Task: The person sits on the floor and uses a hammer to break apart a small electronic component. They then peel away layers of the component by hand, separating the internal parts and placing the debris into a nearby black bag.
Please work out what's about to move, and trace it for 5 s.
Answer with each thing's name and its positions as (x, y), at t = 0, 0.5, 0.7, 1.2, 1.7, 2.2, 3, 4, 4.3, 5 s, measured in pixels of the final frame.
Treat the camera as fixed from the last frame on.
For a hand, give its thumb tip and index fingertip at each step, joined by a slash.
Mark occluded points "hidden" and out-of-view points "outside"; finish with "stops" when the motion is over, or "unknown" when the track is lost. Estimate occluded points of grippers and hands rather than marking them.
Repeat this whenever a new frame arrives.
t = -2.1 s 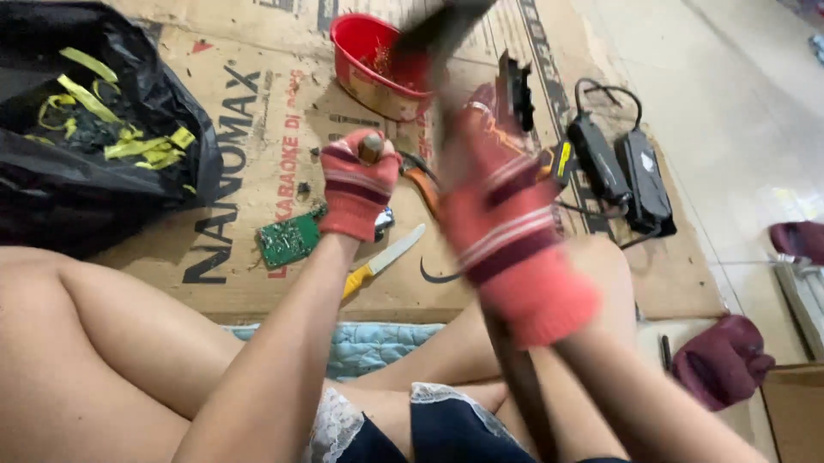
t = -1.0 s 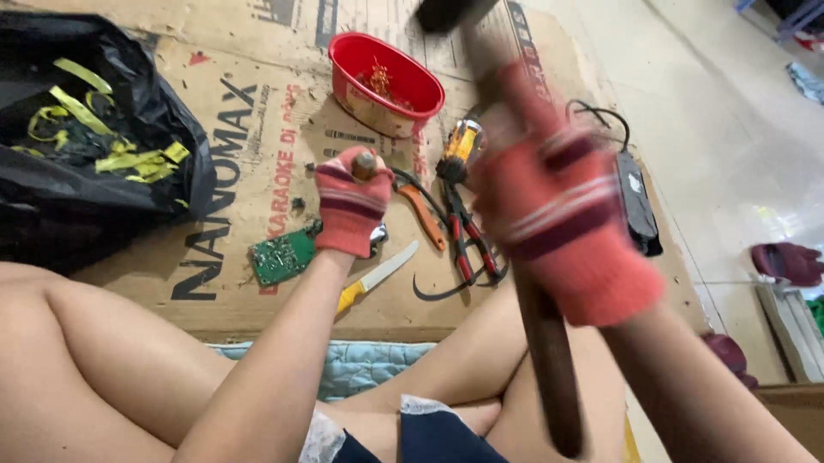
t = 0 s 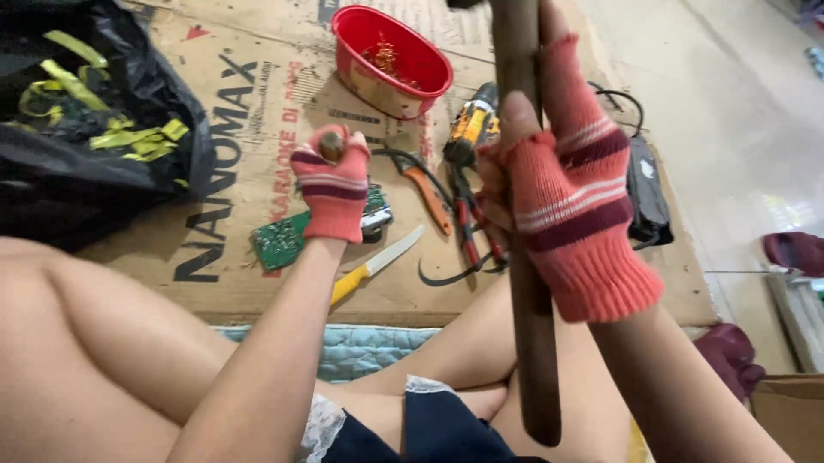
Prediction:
wooden-handled hammer: (525, 193) (486, 262) (502, 261) stops
screwdriver with wrapped handle: (335, 152) (225, 170) (242, 179) (188, 201) stops
small yellow-taped transformer: hidden (316, 181) (315, 175) (349, 193) (371, 230) (398, 241) (393, 245) (411, 248) (404, 243) (395, 249)
left hand: (353, 136)/(354, 144) (237, 138)/(218, 144) (274, 168)/(234, 158) (343, 179)/(337, 180) (364, 234)/(370, 253) (389, 236)/(388, 207) (393, 273)/(382, 197) (397, 252)/(391, 242) (382, 248)/(383, 255) (368, 258)/(370, 251)
right hand: (505, 127)/(534, 13) (429, 216)/(441, 196) (318, 188)/(349, 188) (349, 199)/(345, 205) (380, 232)/(366, 243) (418, 224)/(399, 267) (418, 229)/(378, 233) (416, 257)/(403, 225) (414, 253)/(404, 223) (400, 270)/(391, 231)

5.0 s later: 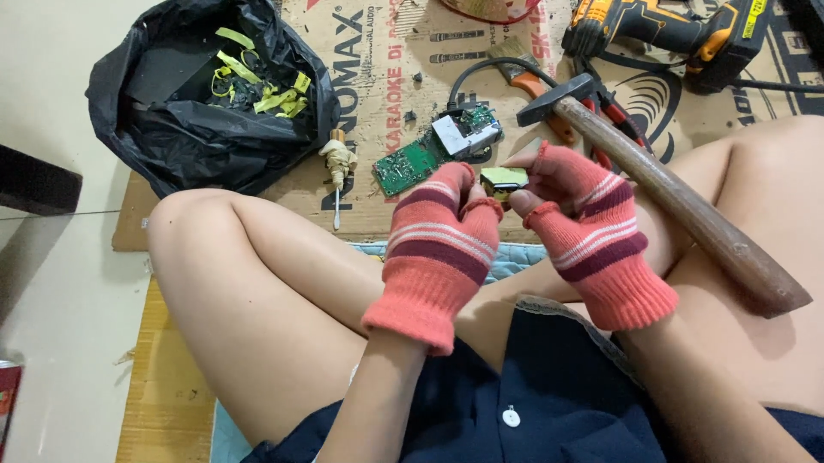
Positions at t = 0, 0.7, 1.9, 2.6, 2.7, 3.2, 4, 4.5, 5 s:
small yellow-taped transformer: (503, 183) (535, 170) (546, 161) (545, 157) (541, 161) (550, 168) (515, 187) (487, 174) (490, 174)
left hand: (478, 196)/(481, 189) (272, 117)/(251, 96) (539, 180)/(537, 137) (531, 174)/(524, 170) (531, 178)/(526, 167) (535, 190)/(559, 138) (512, 204)/(513, 176) (479, 175)/(475, 162) (478, 154)/(473, 176)
right hand: (518, 207)/(504, 165) (562, 170)/(540, 154) (566, 168)/(543, 144) (549, 179)/(544, 141) (556, 173)/(539, 149) (582, 161)/(549, 141) (532, 171)/(502, 190) (503, 185)/(497, 177) (519, 171)/(499, 196)

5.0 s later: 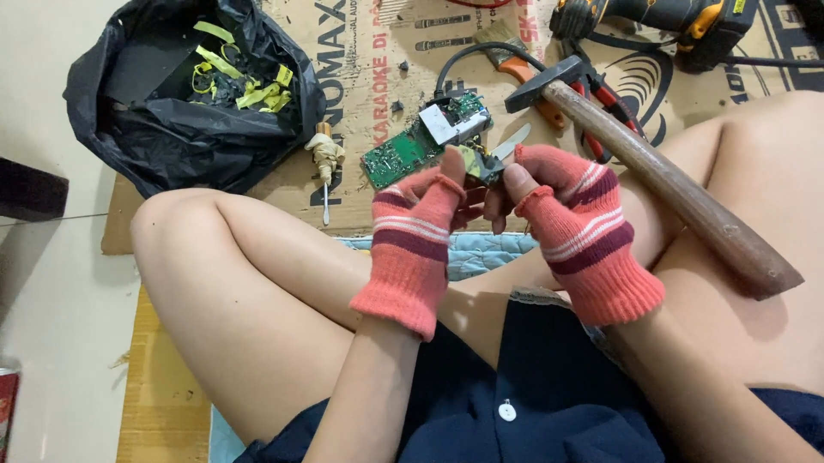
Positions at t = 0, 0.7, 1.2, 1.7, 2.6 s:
screwdriver with wrapped handle: (324, 162) (324, 162) (324, 147) (319, 149) (324, 136)
small yellow-taped transformer: (480, 165) (510, 163) (473, 133) (452, 120) (450, 113)
left hand: (466, 145)/(465, 167) (475, 149)/(487, 192) (363, 147)/(357, 166) (311, 149)/(316, 161) (273, 131)/(281, 139)
right hand: (509, 161)/(490, 188) (519, 183)/(516, 161) (482, 135)/(476, 136) (471, 116)/(481, 118) (444, 137)/(469, 108)

